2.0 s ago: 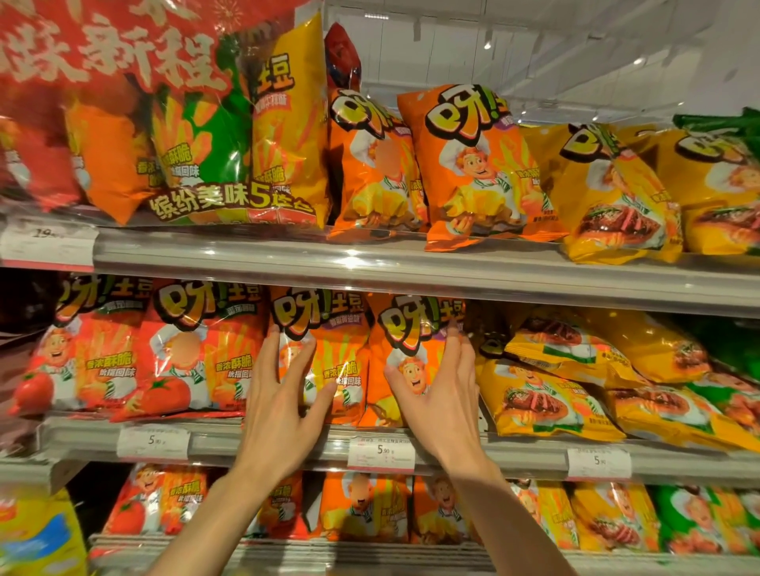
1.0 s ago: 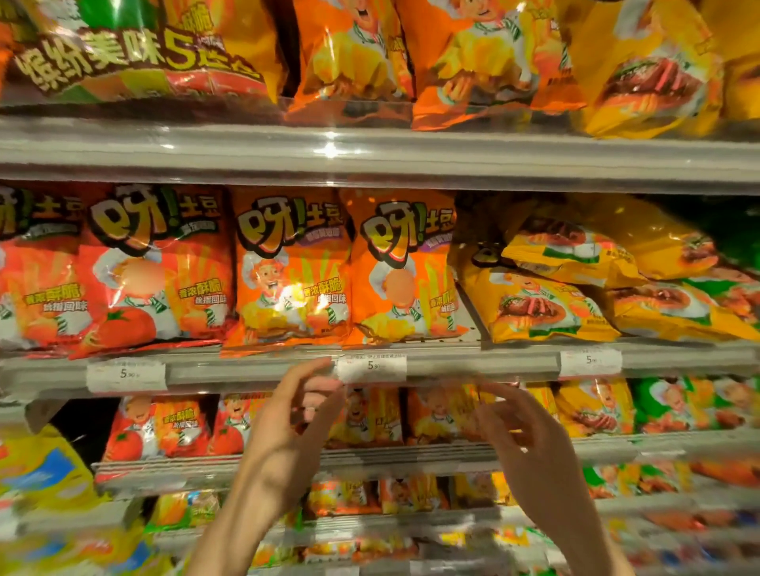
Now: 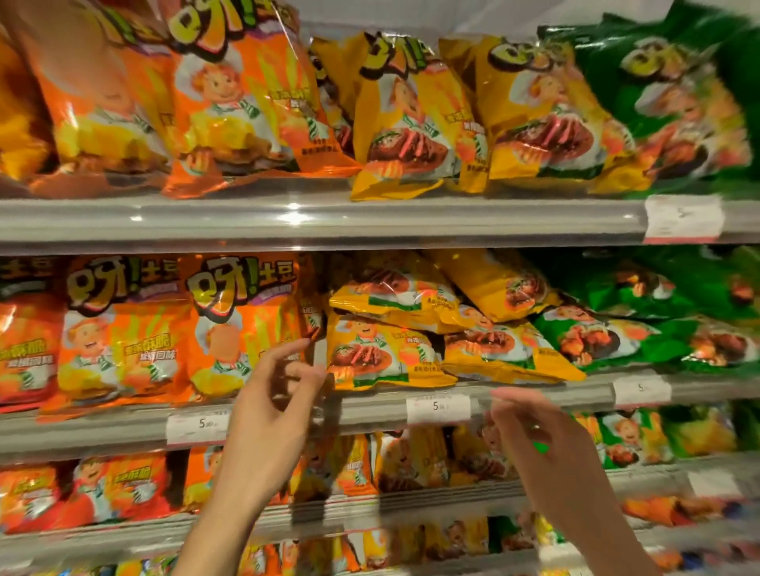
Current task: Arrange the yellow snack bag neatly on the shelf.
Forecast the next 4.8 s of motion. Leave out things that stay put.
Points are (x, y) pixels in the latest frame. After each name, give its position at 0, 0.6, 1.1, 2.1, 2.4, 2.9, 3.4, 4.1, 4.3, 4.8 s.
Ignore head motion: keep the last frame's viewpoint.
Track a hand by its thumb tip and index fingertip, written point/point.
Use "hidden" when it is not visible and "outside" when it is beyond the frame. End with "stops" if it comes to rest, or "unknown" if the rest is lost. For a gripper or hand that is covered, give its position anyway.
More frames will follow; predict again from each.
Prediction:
yellow snack bag: (392, 291) (405, 295) (371, 311) (328, 352) (251, 355) (234, 353) (231, 353) (234, 350) (236, 351) (343, 343)
yellow snack bag: (382, 354) (382, 354) (382, 354) (382, 354) (382, 354) (361, 331) (359, 313) (365, 304) (364, 304) hidden
left hand: (319, 366)/(316, 344) (384, 261)/(348, 256) (337, 288)/(322, 279) (303, 312)/(275, 265) (215, 328)/(192, 273) (188, 329)/(163, 270) (186, 325)/(163, 271) (190, 325)/(160, 267) (191, 329)/(165, 272) (315, 328)/(284, 273)
right hand: (499, 411)/(488, 402) (464, 296)/(468, 293) (459, 288)/(468, 284) (346, 337)/(390, 284) (325, 312)/(363, 276) (346, 325)/(395, 289) (335, 305)/(386, 273) (357, 307)/(414, 290) (360, 295)/(421, 281) (362, 318)/(387, 298)

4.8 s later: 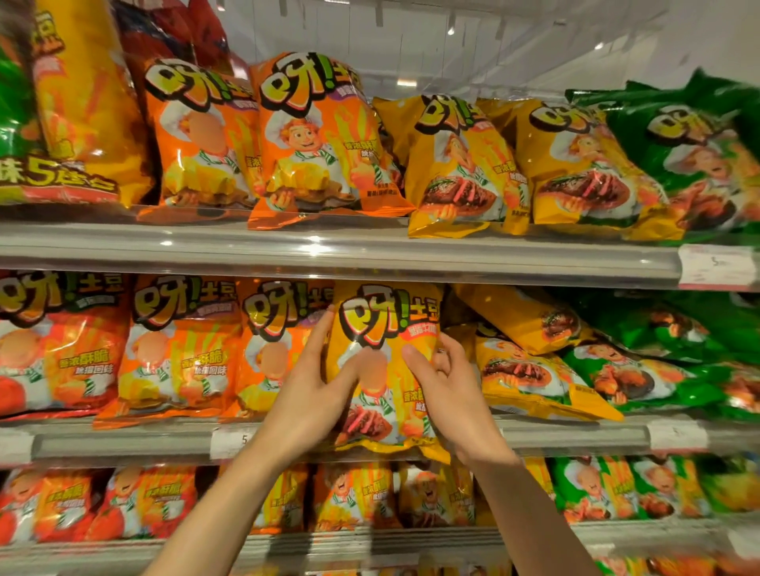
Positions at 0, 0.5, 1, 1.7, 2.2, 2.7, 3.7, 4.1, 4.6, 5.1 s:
yellow snack bag: (385, 368) (391, 350) (395, 349) (405, 343) stops
yellow snack bag: (526, 317) (526, 317) (526, 317) (526, 317) (526, 317) (526, 317) (523, 337) (494, 370) (414, 374) (407, 372)
yellow snack bag: (537, 381) (537, 381) (537, 381) (537, 381) (537, 381) (537, 381) (537, 381) (521, 376) (506, 370) (504, 338)
left hand: (365, 352)/(337, 299) (306, 387)/(296, 344) (310, 388)/(298, 341) (363, 432)/(363, 412) (486, 412)/(483, 396) (536, 334)/(523, 322) (533, 317)/(499, 299) (514, 327)/(454, 309) (411, 350)/(387, 307) (405, 340)/(367, 302)
right hand: (407, 345)/(429, 327) (401, 330)/(437, 297) (368, 376)/(408, 320) (482, 471)/(476, 463) (630, 456)/(620, 451) (606, 360)/(598, 338) (605, 315)/(588, 308) (557, 358)/(551, 327) (490, 333)/(525, 323) (504, 321)/(526, 309)

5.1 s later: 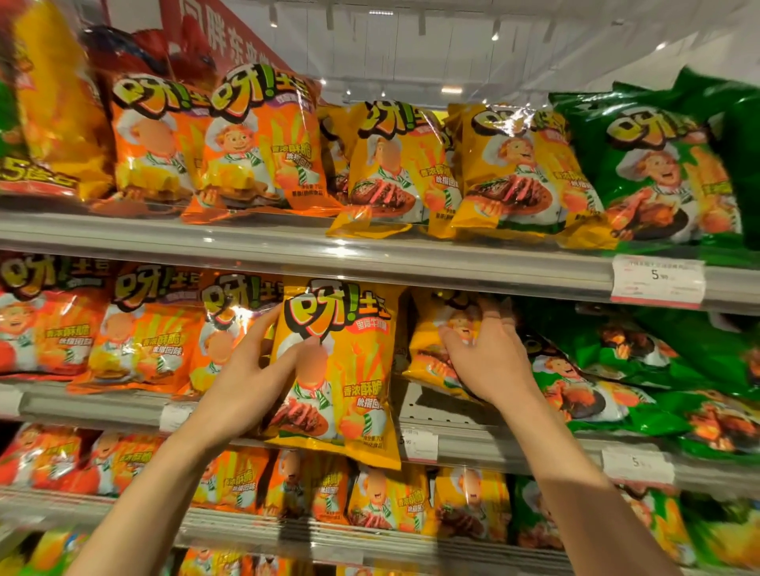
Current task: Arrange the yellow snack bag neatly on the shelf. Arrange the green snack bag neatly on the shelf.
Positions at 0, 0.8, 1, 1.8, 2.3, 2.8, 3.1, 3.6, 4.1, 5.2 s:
yellow snack bag: (337, 368) (339, 365) (340, 365) (436, 354) (443, 352) stops
green snack bag: (617, 344) (617, 344) (617, 344) (617, 344) (617, 344) (617, 344) (617, 344) (617, 344) (617, 344) (600, 369)
left hand: (312, 333)/(294, 296) (316, 338)/(300, 301) (314, 343)/(298, 304) (361, 355)/(342, 317) (370, 372)/(348, 323) (339, 373)/(335, 346) (360, 438)/(359, 418) (527, 467)/(517, 445) (589, 410)/(575, 388) (585, 378)/(570, 347)
right hand: (445, 326)/(478, 317) (428, 344)/(467, 315) (432, 343)/(471, 320) (458, 327)/(485, 313) (421, 354)/(484, 305) (465, 391)/(488, 361) (507, 487)/(504, 468) (678, 522)/(670, 505) (756, 488)/(730, 478) (692, 352)/(671, 336)

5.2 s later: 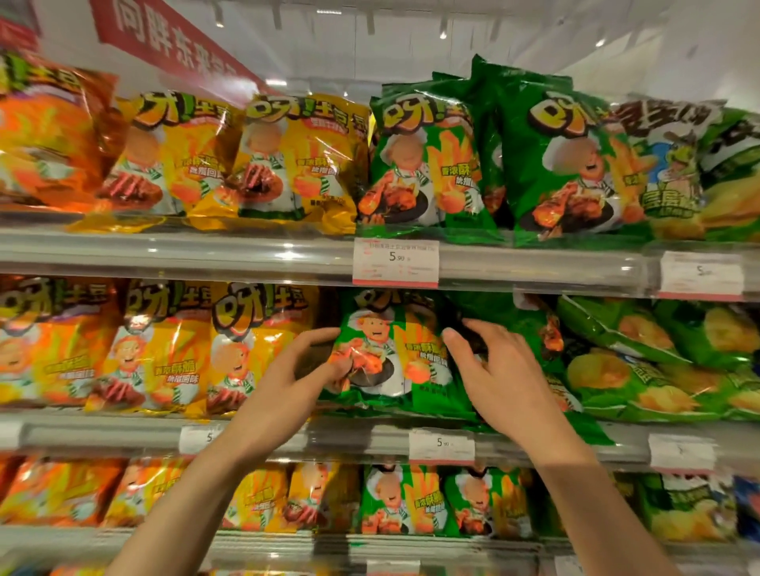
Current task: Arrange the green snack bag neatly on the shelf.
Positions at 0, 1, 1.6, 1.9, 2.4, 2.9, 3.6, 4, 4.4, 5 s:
green snack bag: (395, 353) (323, 384) (274, 380) (272, 380) (253, 379) (258, 377) (300, 384) (374, 351) (380, 348) (381, 349)
green snack bag: (395, 378) (395, 378) (395, 378) (390, 372) (380, 346) (386, 342) (391, 342) hidden hidden hidden
left hand: (345, 362)/(344, 332) (297, 344)/(276, 299) (248, 352)/(227, 304) (247, 350)/(226, 302) (224, 349)/(203, 303) (227, 354)/(204, 308) (276, 361)/(253, 314) (353, 317)/(317, 282) (362, 339)/(331, 297) (358, 365)/(334, 317)
right hand: (449, 330)/(462, 317) (349, 366)/(384, 317) (442, 345)/(458, 321) (371, 343)/(417, 327) (366, 337)/(404, 320) (374, 357)/(408, 342) (386, 336)/(400, 325) (392, 324)/(429, 303) (398, 332)/(421, 314) (388, 365)/(428, 328)

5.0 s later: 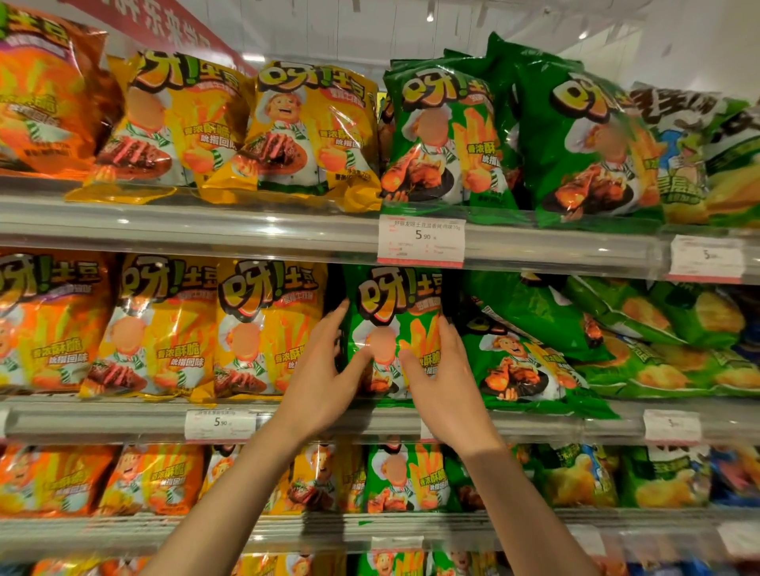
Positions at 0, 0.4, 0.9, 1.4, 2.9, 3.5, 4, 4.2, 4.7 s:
green snack bag: (540, 315) (540, 315) (540, 315) (547, 307) (422, 364) (430, 361) (427, 362) (449, 365) (505, 335)
green snack bag: (525, 371) (525, 371) (525, 371) (525, 371) (501, 352) (489, 325) (480, 324) (492, 328) hidden
left hand: (374, 346)/(347, 298) (397, 366)/(397, 350) (517, 332)/(501, 315) (546, 297)/(474, 282) (409, 349)/(369, 296) (416, 344)/(375, 290) (412, 347)/(375, 298) (440, 360)/(394, 307) (516, 321)/(462, 289)
right hand: (404, 346)/(442, 309) (523, 376)/(517, 362) (593, 335)/(597, 311) (568, 324)/(572, 298) (494, 325)/(527, 313) (485, 312)/(521, 277) (471, 323)/(517, 290) (489, 312)/(519, 288) (539, 303)/(536, 299)

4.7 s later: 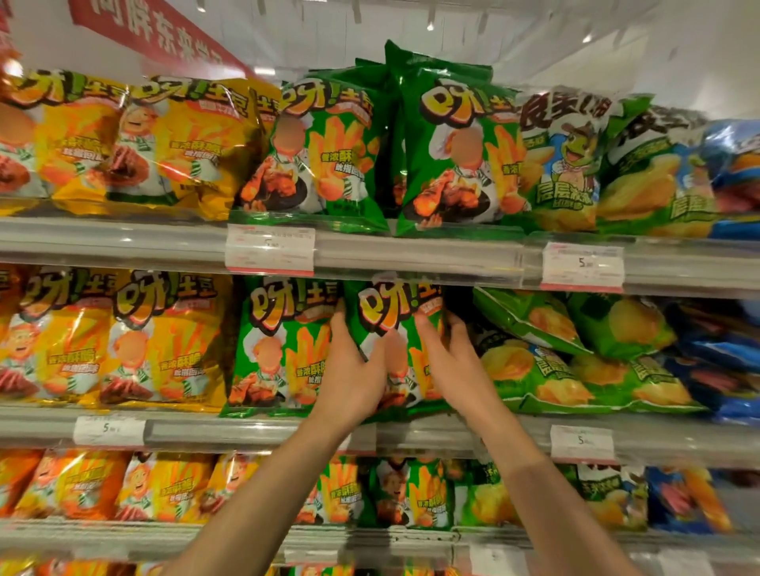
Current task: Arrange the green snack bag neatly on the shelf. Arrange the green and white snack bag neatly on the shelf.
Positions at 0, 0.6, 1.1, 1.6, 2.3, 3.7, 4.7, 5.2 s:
green and white snack bag: (532, 318) (532, 318) (532, 318) (532, 318) (532, 318) (533, 323) (556, 400) (468, 386)
green and white snack bag: (528, 374) (528, 374) (528, 374) (528, 374) (528, 374) (528, 374) (524, 364) (522, 360)
left hand: (395, 331)/(352, 298) (397, 343)/(378, 312) (326, 387)/(327, 359) (387, 446)/(385, 421) (556, 409)/(543, 390) (548, 319)/(494, 298) (557, 349)/(493, 324) (466, 348)/(409, 309)
right hand: (422, 313)/(440, 308) (419, 327)/(440, 314) (424, 363)/(448, 328) (559, 490)/(548, 475) (702, 452)/(689, 444) (636, 332)/(626, 324) (606, 397)/(613, 344) (511, 335)/(534, 330)

